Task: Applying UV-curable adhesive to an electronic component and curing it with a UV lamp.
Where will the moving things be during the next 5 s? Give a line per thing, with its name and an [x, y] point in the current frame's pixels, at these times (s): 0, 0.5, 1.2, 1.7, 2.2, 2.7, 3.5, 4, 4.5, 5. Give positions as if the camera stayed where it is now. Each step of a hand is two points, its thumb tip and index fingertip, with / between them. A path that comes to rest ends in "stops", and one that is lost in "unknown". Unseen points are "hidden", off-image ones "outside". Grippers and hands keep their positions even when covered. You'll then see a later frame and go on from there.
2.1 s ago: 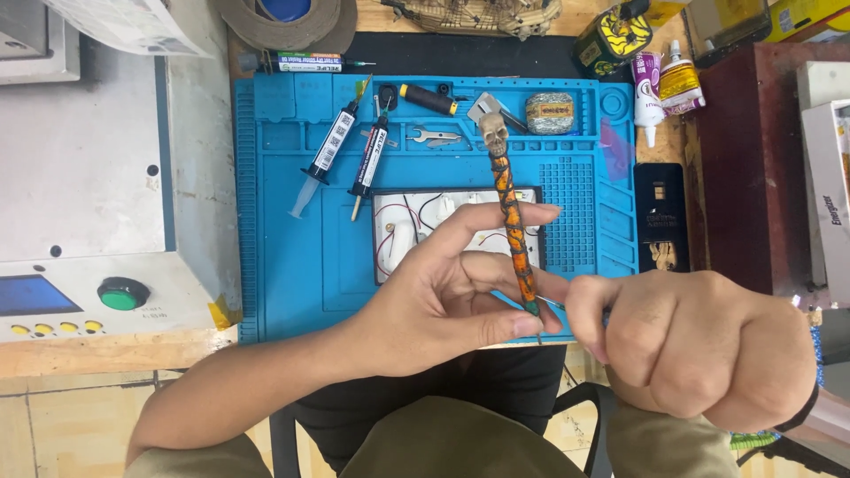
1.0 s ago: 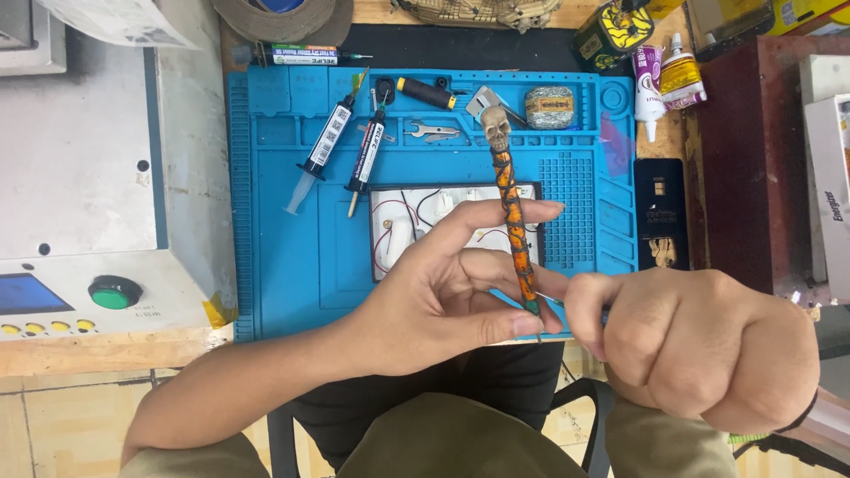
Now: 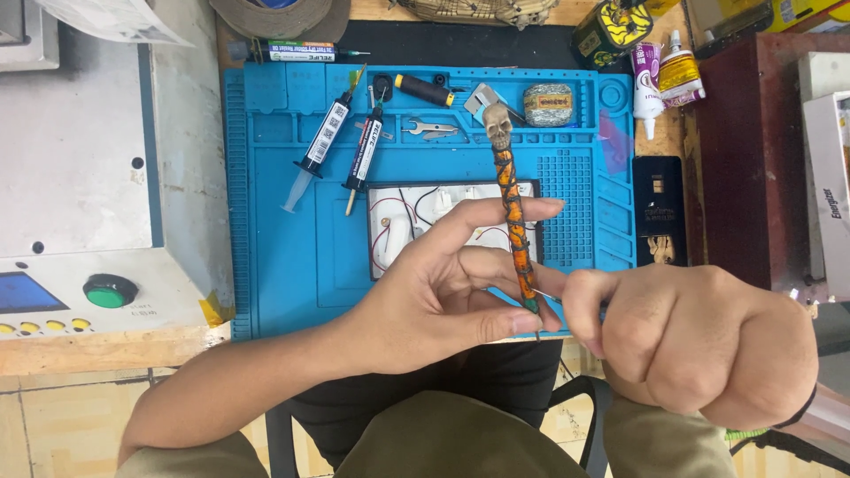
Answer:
adhesive syringe with fine needle: [552, 299] [556, 304] [558, 311] [560, 314] [566, 323] [581, 317] [579, 316] [570, 325] stops
left hand: [530, 327]/[546, 210] [529, 323]/[545, 213] [528, 323]/[548, 206] [528, 327]/[550, 205] [532, 326]/[554, 207] [529, 327]/[554, 201] [533, 338]/[559, 207] [533, 333]/[560, 201] stops
right hand: [702, 397]/[732, 401] [727, 395]/[735, 404] [770, 413]/[749, 399] [833, 420]/[754, 402] [809, 424]/[760, 414] [753, 403]/[773, 418] [749, 393]/[772, 411] [749, 415]/[758, 414] [753, 417]/[755, 417] [745, 419]/[749, 418]

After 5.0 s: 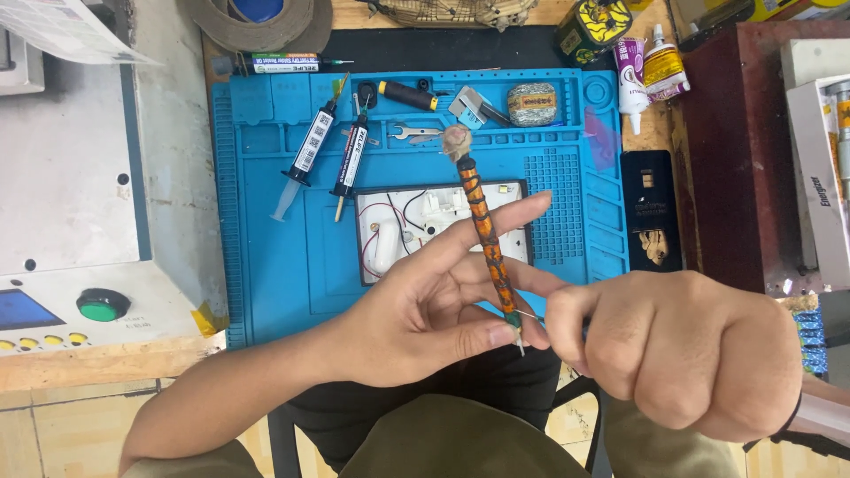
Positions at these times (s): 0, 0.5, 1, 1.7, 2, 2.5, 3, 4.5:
right hand: [708, 412]/[723, 412] [781, 414]/[724, 410] [806, 410]/[723, 405] [705, 409]/[720, 408] [817, 410]/[725, 403] [671, 407]/[727, 409] [722, 415]/[731, 407] [765, 406]/[728, 402]

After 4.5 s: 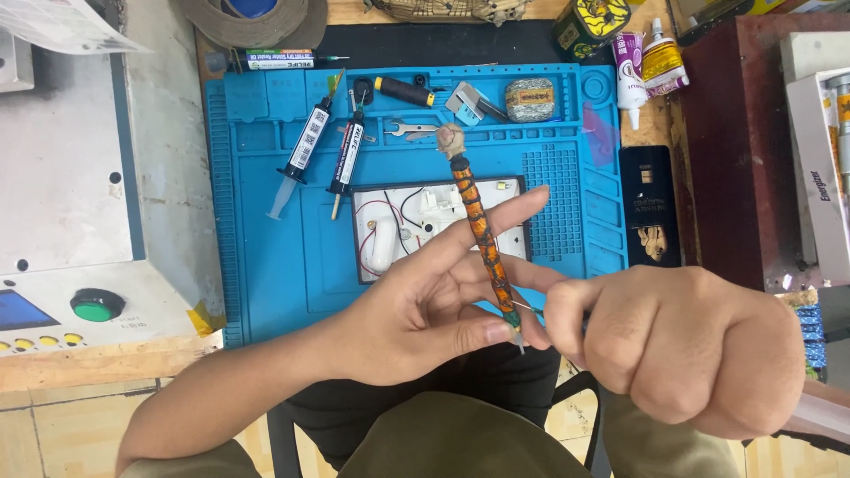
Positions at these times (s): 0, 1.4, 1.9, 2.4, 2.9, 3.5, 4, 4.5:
orange and black skull-topped tool: [478, 227] [478, 230] [478, 230] [479, 229] [480, 229] [481, 227] [481, 228] [435, 154]
adhesive syringe with fine needle: [541, 313] [540, 320] [540, 323] [538, 324] [537, 326] [538, 325] [551, 330] [624, 111]
left hand: [508, 330]/[533, 196] [510, 337]/[538, 218] [509, 335]/[536, 224] [508, 337]/[535, 226] [507, 338]/[534, 225] [507, 335]/[537, 222] [507, 336]/[536, 218] [474, 256]/[471, 115]
right hand: [765, 405]/[727, 400] [833, 407]/[739, 403] [834, 408]/[743, 405] [827, 409]/[743, 407] [814, 416]/[744, 406] [827, 409]/[745, 403] [723, 404]/[755, 405] [603, 104]/[616, 109]

